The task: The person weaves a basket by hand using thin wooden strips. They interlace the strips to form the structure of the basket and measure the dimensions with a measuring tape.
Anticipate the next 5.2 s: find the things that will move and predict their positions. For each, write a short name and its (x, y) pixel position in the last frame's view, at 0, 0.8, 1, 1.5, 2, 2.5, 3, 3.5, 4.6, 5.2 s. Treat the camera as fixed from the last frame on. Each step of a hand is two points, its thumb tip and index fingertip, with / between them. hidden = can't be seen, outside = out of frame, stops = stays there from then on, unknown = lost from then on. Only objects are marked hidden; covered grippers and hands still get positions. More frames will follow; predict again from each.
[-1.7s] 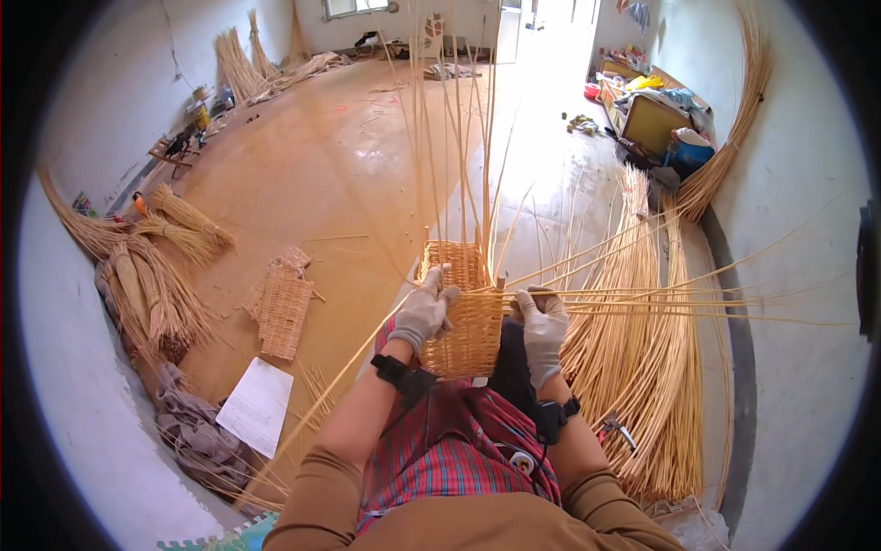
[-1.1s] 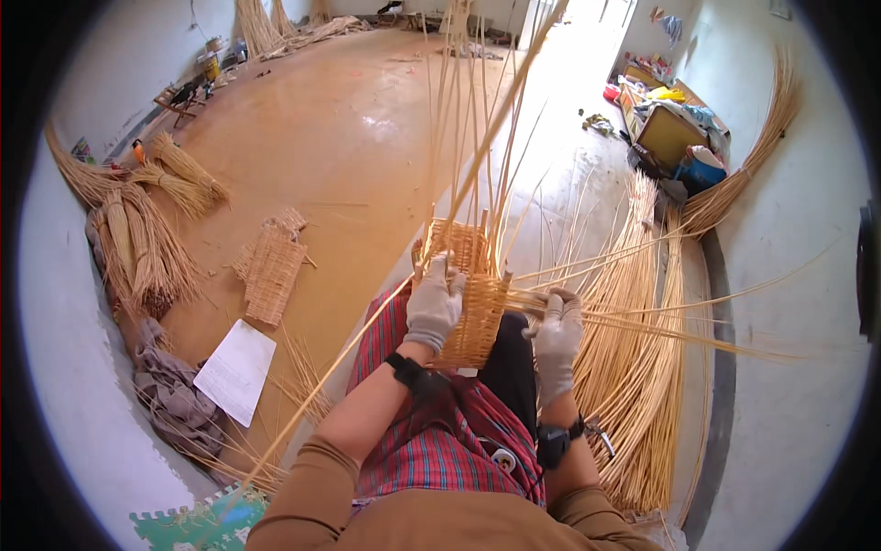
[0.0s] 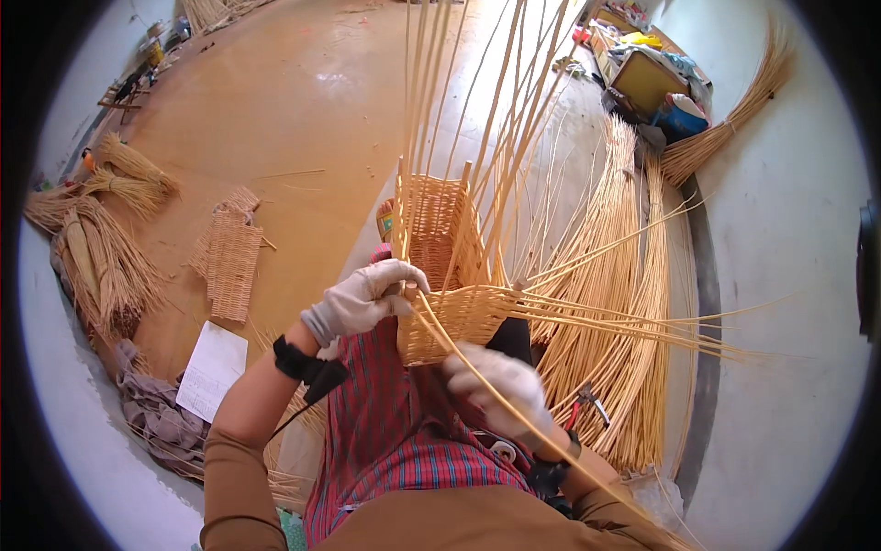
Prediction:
woven wicker basket: (447, 275) (435, 276) (438, 272) (437, 263) (449, 266) (445, 268) (453, 266) (455, 271) (452, 257) (462, 253)
left hand: (403, 306)/(425, 288) (412, 280)/(407, 267) (422, 304)/(412, 293) (481, 280)/(472, 269) (422, 295)/(415, 271) (430, 285)/(414, 280) (432, 280)/(424, 268) (427, 275)/(429, 264) (481, 267)/(470, 267) (530, 275)/(524, 276)
right hand: (464, 389)/(465, 374) (530, 292)/(532, 274) (542, 300)/(540, 292) (523, 273)/(526, 248) (408, 380)/(408, 352) (505, 299)/(508, 289) (504, 273)/(509, 264) (501, 279)/(505, 272) (527, 250)/(530, 224) (593, 260)/(594, 252)

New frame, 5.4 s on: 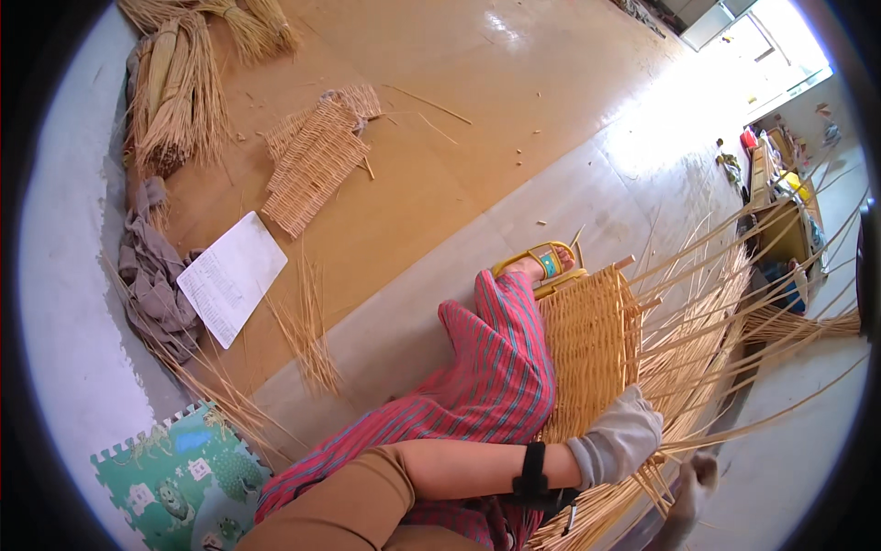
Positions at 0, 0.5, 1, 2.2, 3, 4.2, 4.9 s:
woven wicker basket: (592, 358) (588, 352) (583, 380) (588, 396) (578, 397) (613, 415) (592, 467)
left hand: (639, 435)/(636, 433) (637, 382)/(647, 347) (303, 188)/(314, 186) (464, 261)/(470, 240) (468, 257)/(477, 246) (462, 275)/(472, 272) (562, 428)/(580, 424)
right hand: (685, 463)/(691, 459) (670, 474)/(669, 468) (668, 476)/(665, 473) (672, 489)/(667, 483) (669, 487)/(663, 484) (631, 473)/(664, 445) (589, 491)/(598, 480)

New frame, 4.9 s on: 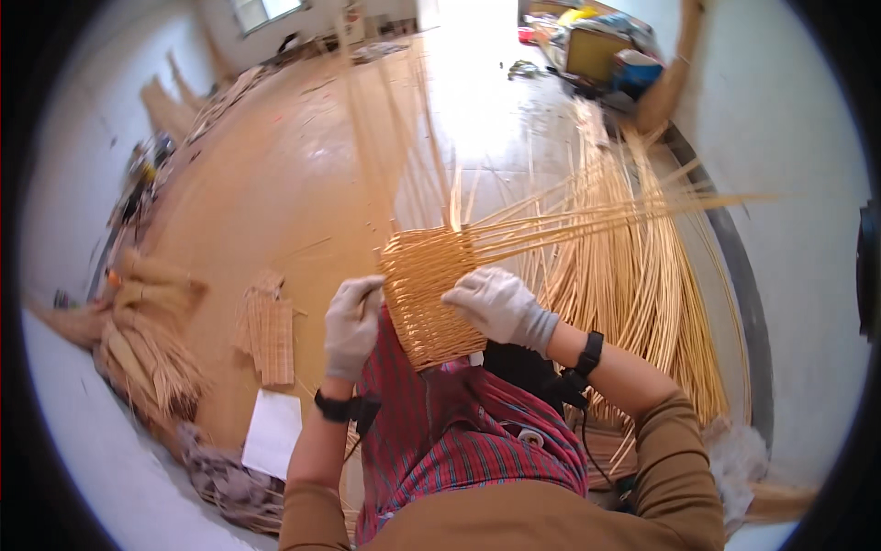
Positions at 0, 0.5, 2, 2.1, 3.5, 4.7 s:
woven wicker basket: (434, 296) (427, 301) (403, 289) (402, 289) (413, 294) (407, 300)
left hand: (378, 291)/(383, 282) (405, 252)/(412, 243) (347, 260)/(366, 259) (344, 262)/(366, 262) (442, 266)/(419, 245) (393, 268)/(380, 244)
right hand: (462, 311)/(452, 299) (425, 263)/(426, 226) (386, 288)/(380, 251) (382, 290)/(379, 251) (451, 235)/(459, 239) (450, 250)/(446, 230)

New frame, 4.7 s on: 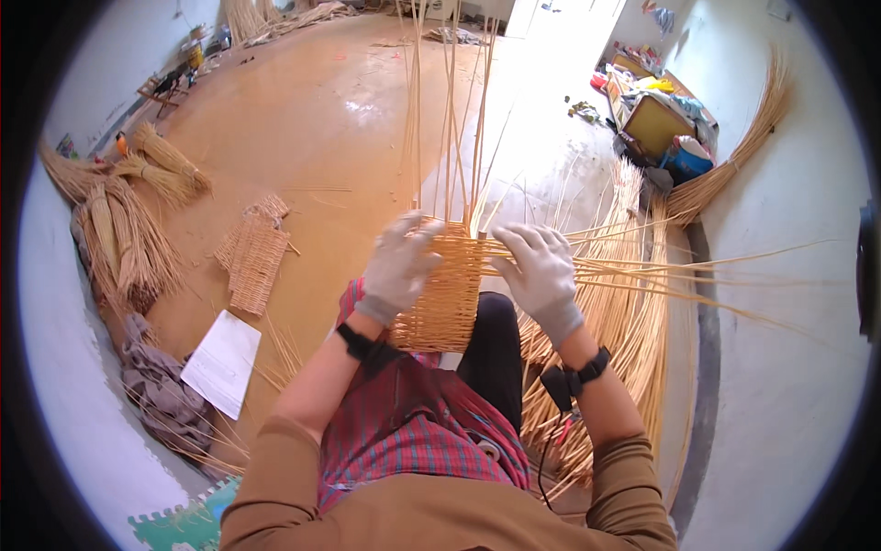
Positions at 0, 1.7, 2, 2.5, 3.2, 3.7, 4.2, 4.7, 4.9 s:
woven wicker basket: (438, 287) (423, 284) (446, 292) (434, 287) (436, 286) (437, 286) (445, 285) (431, 297) (444, 305)
small tape measure: (487, 449) (487, 449) (491, 422) (496, 372) (533, 245) (535, 246) (504, 322) (501, 410) (499, 436)
left hand: (434, 250)/(432, 222) (406, 234)/(402, 233) (405, 246)/(413, 238) (472, 372)/(476, 372) (390, 239)/(385, 247) (392, 242)/(390, 245) (445, 269)/(446, 249) (473, 274)/(469, 241) (427, 220)/(422, 185)
right hand: (498, 257)/(502, 238) (440, 311)/(447, 287) (494, 470)/(474, 449) (491, 389)/(485, 346) (509, 240)/(530, 241) (512, 246)/(530, 248) (504, 330)/(508, 326) (469, 441)/(472, 421) (533, 316)/(534, 298)

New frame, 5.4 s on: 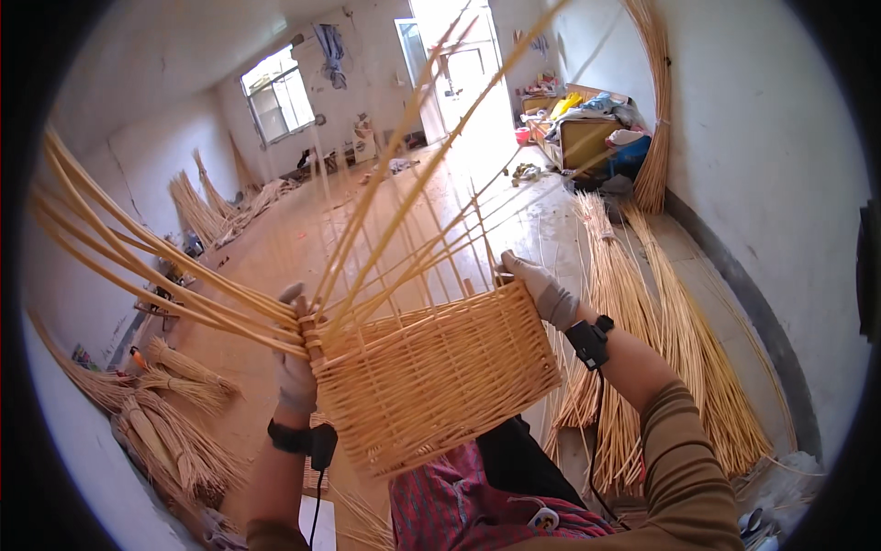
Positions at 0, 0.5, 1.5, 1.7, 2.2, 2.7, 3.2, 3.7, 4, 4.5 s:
woven wicker basket: (434, 375) (449, 365) (448, 360) (452, 379) (464, 409) stops
left hand: (287, 316)/(294, 291) (342, 334)/(364, 326) (316, 340)/(332, 326) (320, 380)/(332, 366) (379, 436)/(377, 428) (491, 421)/(479, 392) (494, 394)/(488, 395) (470, 424)/(462, 408) (412, 451)/(396, 435) (405, 443)/(386, 435)
right hand: (505, 254)/(490, 269) (516, 302)/(504, 312) (523, 289)/(503, 305) (524, 317)/(508, 323) (517, 370)/(527, 365) (519, 367)/(527, 366) (510, 380)/(533, 365) (516, 385)/(536, 365) (517, 390)/(538, 365) (470, 365)/(472, 380)

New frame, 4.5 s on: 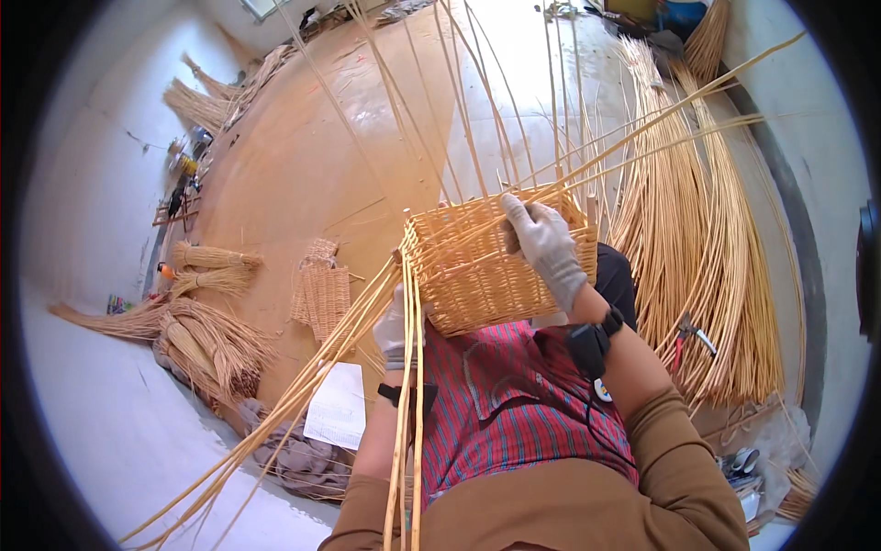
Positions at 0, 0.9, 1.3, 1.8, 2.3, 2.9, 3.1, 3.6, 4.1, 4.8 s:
left hand: (428, 302)/(408, 292) (444, 265)/(442, 277) (463, 272)/(456, 273) (473, 273)/(458, 267) (455, 266)/(459, 265) (466, 263)/(457, 274) (460, 254)/(456, 273) (462, 247)/(449, 261) (513, 244)/(512, 250) (522, 232)/(499, 238)
right hand: (506, 209)/(507, 228) (542, 291)/(539, 291) (535, 244)/(530, 266) (356, 163)/(327, 131) (448, 269)/(435, 245) (530, 234)/(532, 226) (434, 190)/(414, 156) (560, 237)/(552, 237) (575, 214)/(576, 194) (590, 217)/(575, 214)

